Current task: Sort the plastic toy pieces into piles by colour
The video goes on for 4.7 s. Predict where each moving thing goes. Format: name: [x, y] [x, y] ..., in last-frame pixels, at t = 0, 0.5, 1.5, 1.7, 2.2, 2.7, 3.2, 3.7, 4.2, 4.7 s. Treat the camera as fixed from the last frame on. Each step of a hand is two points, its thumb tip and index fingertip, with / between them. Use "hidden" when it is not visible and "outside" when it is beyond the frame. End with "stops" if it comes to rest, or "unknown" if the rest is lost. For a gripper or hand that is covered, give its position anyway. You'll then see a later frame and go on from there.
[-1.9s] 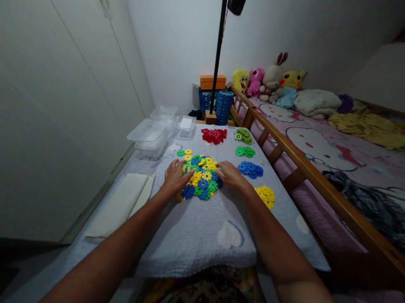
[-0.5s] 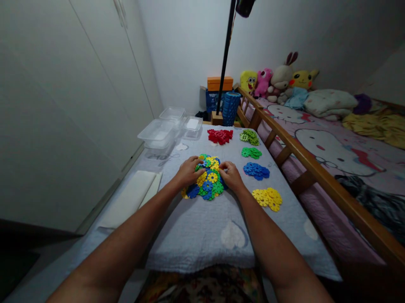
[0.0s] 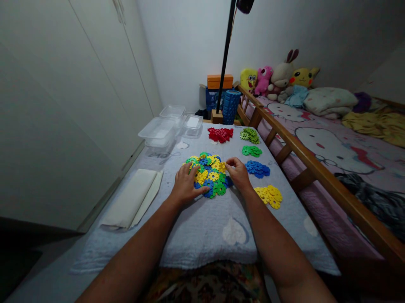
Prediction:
yellow plastic flower disc: [222, 167] [258, 182] hidden hidden hidden hidden hidden hidden hidden hidden
blue plastic flower disc: [228, 182] [228, 182] [228, 182] [229, 180] [246, 173] [269, 170] [268, 172] hidden hidden hidden
green plastic flower disc: hidden hidden hidden hidden [225, 178] [225, 178] [225, 178] [225, 178] [226, 179] [254, 150]
left hand: [207, 188]/[200, 168] [202, 180]/[197, 168] [197, 175]/[195, 169] stops
right hand: [226, 165]/[226, 165] [259, 178]/[258, 179] [233, 182]/[229, 176] [230, 182]/[227, 177] [249, 173]/[247, 170] [271, 170]/[271, 168] [271, 172]/[271, 171] [241, 172]/[239, 171] [227, 182]/[225, 178] [255, 152]/[256, 153]

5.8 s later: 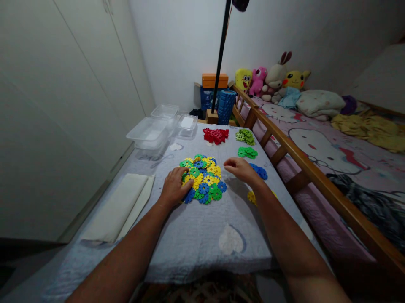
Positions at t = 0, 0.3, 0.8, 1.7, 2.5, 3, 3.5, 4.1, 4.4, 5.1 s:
yellow plastic flower disc: [217, 171] [216, 170] [223, 170] [252, 197] hidden hidden hidden hidden hidden hidden
blue plastic flower disc: [221, 186] [221, 186] [221, 186] [221, 186] [223, 186] [251, 169] [253, 170] hidden hidden hidden
yellow plastic flower disc: hidden hidden hidden hidden hidden hidden hidden [216, 179] [216, 180] [247, 178]
left hand: [192, 180]/[190, 172] [192, 180]/[190, 172] [192, 181]/[190, 172] [192, 181]/[191, 172] [199, 190]/[192, 171] [198, 192]/[192, 171] [198, 196]/[192, 171] stops
right hand: [226, 167]/[225, 167] [219, 172]/[217, 170] [227, 170]/[227, 170] [256, 196]/[252, 196] [227, 185]/[225, 186] [254, 168]/[252, 166] [257, 169]/[253, 167] [216, 184]/[214, 178] [210, 182]/[209, 176] [249, 177]/[248, 176]

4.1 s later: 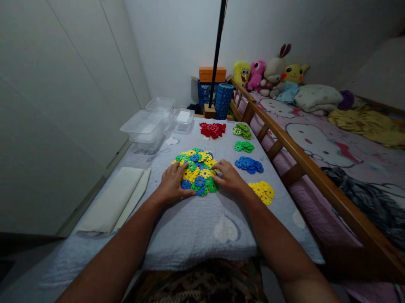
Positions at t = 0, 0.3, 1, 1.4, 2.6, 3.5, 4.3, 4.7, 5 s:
yellow plastic flower disc: [213, 173] [212, 173] [242, 171] [263, 186] hidden hidden hidden hidden hidden
green plastic flower disc: [213, 187] [213, 187] [213, 187] [213, 187] [213, 186] [252, 146] [249, 146] hidden hidden
left hand: [194, 192]/[188, 165] [194, 191]/[189, 165] [194, 190]/[190, 166] [194, 189]/[190, 166] [188, 184]/[181, 166] [189, 180]/[186, 168] [186, 175]/[185, 168] [183, 172]/[182, 167] [181, 171]/[181, 166]
right hand: [213, 177]/[210, 172] [206, 176]/[206, 170] [244, 170]/[244, 169] [267, 192]/[265, 192] [217, 189]/[216, 186] [251, 147]/[254, 145] [251, 145]/[252, 143] [215, 157]/[213, 156] [201, 162]/[200, 153]

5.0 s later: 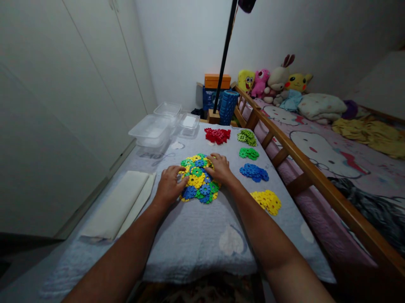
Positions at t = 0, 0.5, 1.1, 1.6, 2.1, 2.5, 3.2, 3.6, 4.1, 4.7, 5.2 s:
yellow plastic flower disc: hidden [208, 162] [211, 162] [252, 176] [270, 195] hidden hidden hidden hidden hidden hidden
green plastic flower disc: hidden hidden hidden [214, 187] [214, 187] [214, 187] [214, 187] [217, 184] [251, 153] [250, 153] [240, 152]
left hand: [187, 177]/[186, 172] [189, 177]/[187, 172] [190, 178]/[187, 172] [191, 179]/[188, 172] [191, 180]/[188, 172] [191, 180]/[188, 173] [190, 180]/[187, 173] [190, 181]/[187, 173] [191, 184]/[188, 173] [188, 204]/[192, 175] [189, 198]/[193, 175]
right hand: [206, 168]/[205, 158] [207, 169]/[205, 167] [214, 164]/[210, 165] [254, 174]/[252, 174] [273, 193]/[271, 194] [265, 190]/[264, 190] [214, 190]/[214, 184] [221, 185]/[221, 183] [251, 153]/[254, 152] [249, 153]/[249, 152] [241, 155]/[239, 152]

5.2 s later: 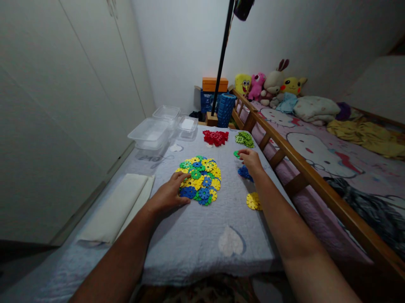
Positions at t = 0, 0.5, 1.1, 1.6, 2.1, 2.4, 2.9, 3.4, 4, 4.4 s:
yellow plastic flower disc: hidden [209, 165] [215, 169] [253, 187] [262, 200] hidden hidden hidden hidden hidden
yellow plastic flower disc: hidden hidden hidden [220, 175] [220, 175] [220, 175] [220, 173] [232, 177] [252, 200] hidden
left hand: [188, 200]/[192, 177] [190, 195]/[191, 173] [192, 191]/[190, 172] [192, 189]/[188, 173] [192, 190]/[189, 174] [192, 190]/[189, 174] [192, 193]/[189, 173] [192, 194]/[189, 175] [191, 191]/[188, 174] [191, 190]/[188, 173]
right hand: [239, 156]/[237, 154] [209, 170]/[208, 164] [217, 168]/[217, 167] [255, 186]/[254, 184] [264, 205]/[263, 203] [258, 198]/[257, 196] [220, 175]/[219, 171] [235, 176]/[233, 176] [257, 201]/[255, 201] [237, 189]/[234, 187]

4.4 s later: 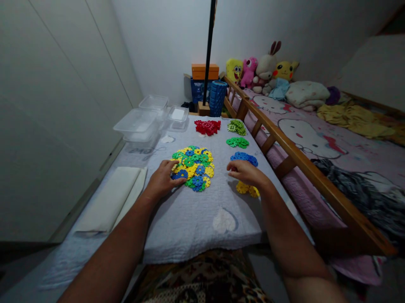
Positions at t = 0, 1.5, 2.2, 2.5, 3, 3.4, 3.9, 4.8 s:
yellow plastic flower disc: hidden [211, 167] [217, 164] [249, 174] [247, 182] hidden hidden hidden
yellow plastic flower disc: hidden hidden [211, 170] [211, 170] [211, 170] [211, 170] [212, 167] [247, 182]
left hand: [184, 179]/[180, 163] [201, 192]/[199, 169] [202, 187]/[198, 168] stops
right hand: [230, 174]/[227, 173] [214, 165]/[213, 166] [220, 162]/[221, 163] [250, 171]/[249, 171] [248, 177]/[247, 177] [212, 172]/[209, 168] [214, 171]/[212, 166] [251, 183]/[248, 183]

